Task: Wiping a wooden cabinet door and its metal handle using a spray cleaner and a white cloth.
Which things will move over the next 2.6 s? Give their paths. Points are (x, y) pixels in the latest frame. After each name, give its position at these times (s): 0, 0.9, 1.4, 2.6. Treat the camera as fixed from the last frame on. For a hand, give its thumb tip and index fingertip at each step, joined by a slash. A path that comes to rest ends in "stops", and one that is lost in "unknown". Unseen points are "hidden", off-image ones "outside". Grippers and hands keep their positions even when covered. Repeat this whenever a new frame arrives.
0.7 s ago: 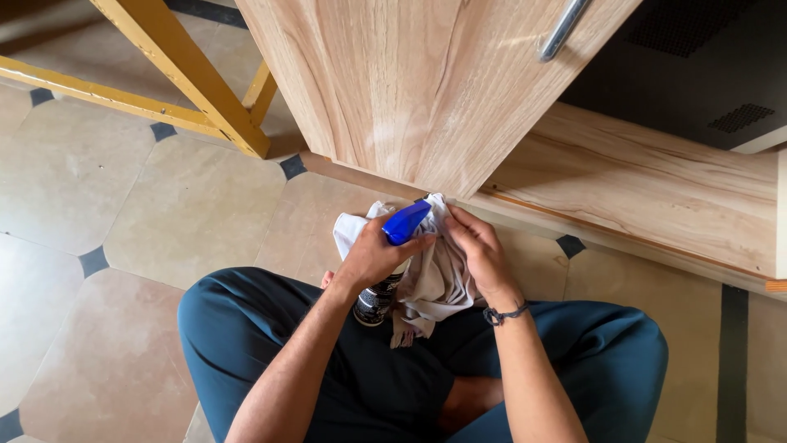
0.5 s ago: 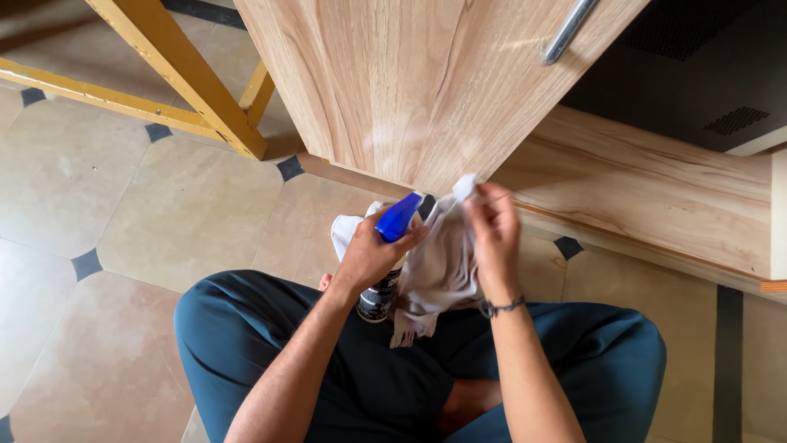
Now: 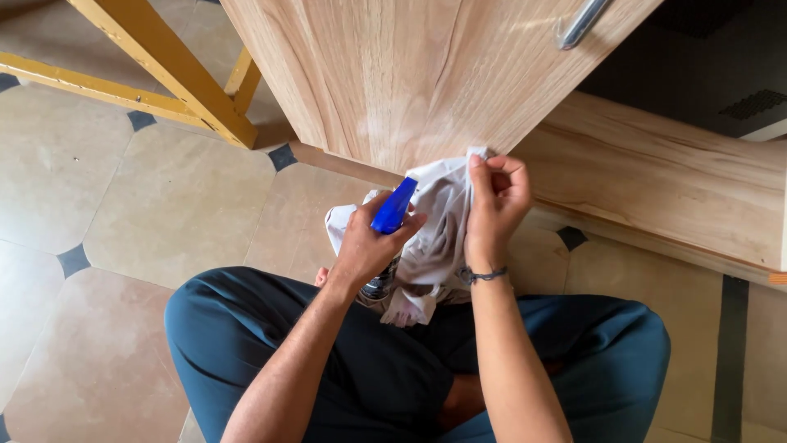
spray bottle with blue nozzle: (386, 236) (378, 229) (365, 219) (315, 199)
white cloth: (433, 236) (427, 213) (409, 208) (357, 172)
left hand: (424, 218)/(409, 211) (413, 205)/(401, 203) (396, 194)/(385, 190) (338, 167)/(326, 166)
right hand: (480, 158)/(491, 164) (483, 129)/(492, 136) (452, 121)/(456, 128) (382, 73)/(391, 77)

